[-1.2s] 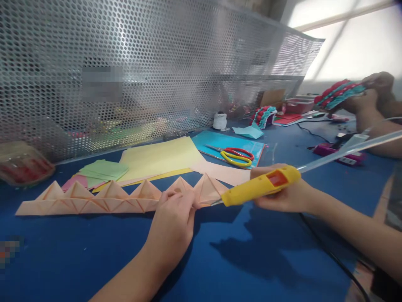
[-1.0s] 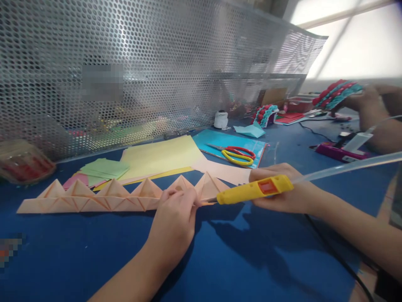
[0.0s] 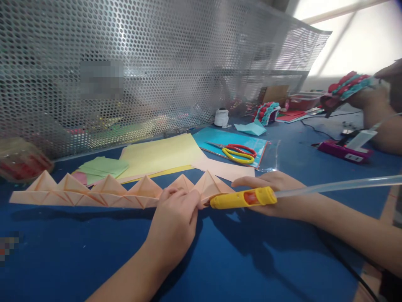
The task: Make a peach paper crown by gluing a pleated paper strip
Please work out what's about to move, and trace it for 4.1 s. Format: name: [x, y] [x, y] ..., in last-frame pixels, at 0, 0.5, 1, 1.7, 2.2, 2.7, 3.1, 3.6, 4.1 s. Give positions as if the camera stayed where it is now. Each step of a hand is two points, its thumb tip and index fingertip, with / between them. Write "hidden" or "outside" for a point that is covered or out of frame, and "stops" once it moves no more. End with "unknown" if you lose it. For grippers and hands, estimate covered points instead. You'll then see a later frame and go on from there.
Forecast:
yellow hot glue gun: [245, 200] [247, 199] [250, 200] [283, 153] [279, 153] [279, 155] [278, 156] stops
peach pleated paper strip: [129, 196] [131, 196] [130, 195] [127, 197] [124, 206] [122, 208] [121, 208] [121, 212] [119, 212]
left hand: [192, 202]/[199, 215] [190, 204]/[199, 211] [194, 203]/[208, 196] [208, 212]/[211, 214] [217, 222]/[210, 217] [222, 231]/[210, 223] [220, 230]/[212, 219] [222, 229]/[219, 226] [223, 233]/[224, 218]
right hand: [245, 198]/[234, 189] [247, 198]/[238, 191] [249, 196]/[243, 196] [252, 167]/[265, 175] [252, 167]/[263, 176] [250, 168]/[261, 176] [250, 169]/[265, 180] [249, 171]/[262, 179] [248, 171]/[262, 178]

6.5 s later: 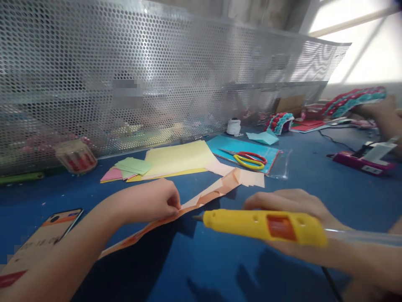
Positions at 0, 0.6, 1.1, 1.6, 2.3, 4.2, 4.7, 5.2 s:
yellow hot glue gun: [264, 226] [212, 220] hidden hidden [257, 239] [252, 212] [236, 209] [236, 209]
peach pleated paper strip: [176, 214] [172, 217] [171, 221] [170, 222] [190, 212] [164, 216] stops
left hand: [174, 213]/[175, 221] [174, 213]/[172, 224] [173, 215]/[172, 228] [174, 216]/[172, 227] [175, 225]/[181, 230] [204, 201]/[209, 191] [205, 200]/[212, 202] [205, 201]/[213, 204]
right hand: [253, 222]/[250, 220] [223, 217]/[224, 217] unknown

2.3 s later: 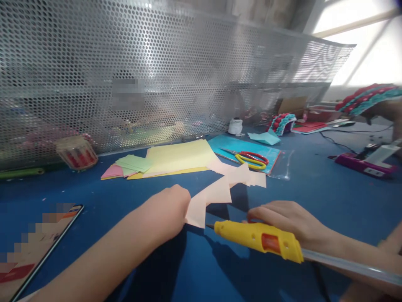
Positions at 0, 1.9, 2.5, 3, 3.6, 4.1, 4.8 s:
yellow hot glue gun: [259, 238] [254, 211] [237, 208] [238, 208] [243, 212] [266, 212] [279, 197]
peach pleated paper strip: [192, 210] [166, 214] stops
left hand: [177, 223]/[182, 228] [206, 199]/[210, 190] [207, 198]/[214, 200] [207, 200]/[215, 202] [202, 206]/[208, 206] [194, 231]/[210, 215] [229, 213]/[223, 185]
right hand: [256, 227]/[249, 223] [259, 212]/[254, 210] [246, 209]/[239, 205] [249, 209]/[239, 207] [250, 212]/[240, 206] [268, 213]/[263, 212] [274, 203]/[269, 201]

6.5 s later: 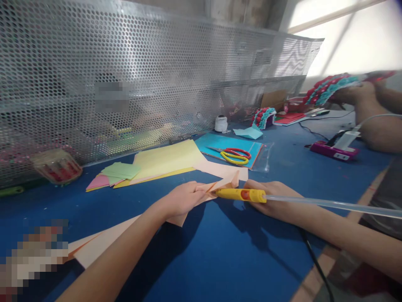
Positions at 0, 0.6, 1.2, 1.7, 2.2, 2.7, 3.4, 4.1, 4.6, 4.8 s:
yellow hot glue gun: [242, 195] [243, 194] [267, 203] [265, 180] [259, 182] [251, 183] [242, 184] [240, 190] [252, 180] [258, 176]
left hand: [208, 187]/[214, 186] [210, 192]/[218, 190] [206, 200]/[212, 194] [210, 207]/[215, 192] [204, 187]/[207, 190] [200, 187]/[204, 191] [200, 189]/[207, 189] [201, 188]/[208, 188] [210, 205]/[216, 190] [220, 212]/[217, 191]
right hand: [248, 196]/[245, 195] [250, 195]/[247, 197] [260, 203]/[260, 204] [253, 187]/[256, 189] [254, 191]/[256, 193] unknown

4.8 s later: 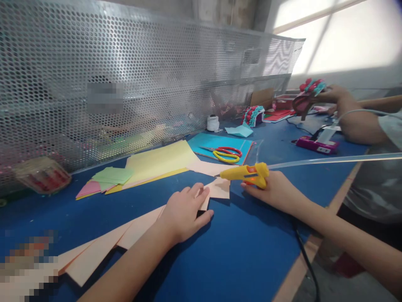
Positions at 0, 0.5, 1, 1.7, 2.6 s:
yellow hot glue gun: [247, 174] [256, 162] [266, 155] stops
peach pleated paper strip: [144, 226] [145, 225] [145, 226] [159, 218] [152, 224]
left hand: [212, 211]/[209, 191] [218, 218]/[210, 194] [226, 226]/[211, 193] [245, 200]/[227, 176] [255, 207]/[231, 177]
right hand: [244, 183]/[247, 185] [246, 176]/[251, 180] [251, 163]/[263, 170] [253, 162]/[265, 173] [250, 166]/[266, 175]

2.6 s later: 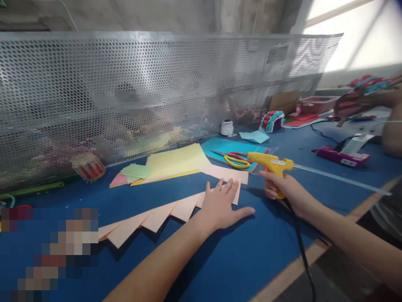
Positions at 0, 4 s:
yellow hot glue gun: [273, 165] [272, 214]
peach pleated paper strip: [166, 213] [214, 270]
left hand: [257, 210]/[239, 181] [145, 278]/[139, 263]
right hand: [256, 173]/[271, 183] [336, 250]/[327, 235]

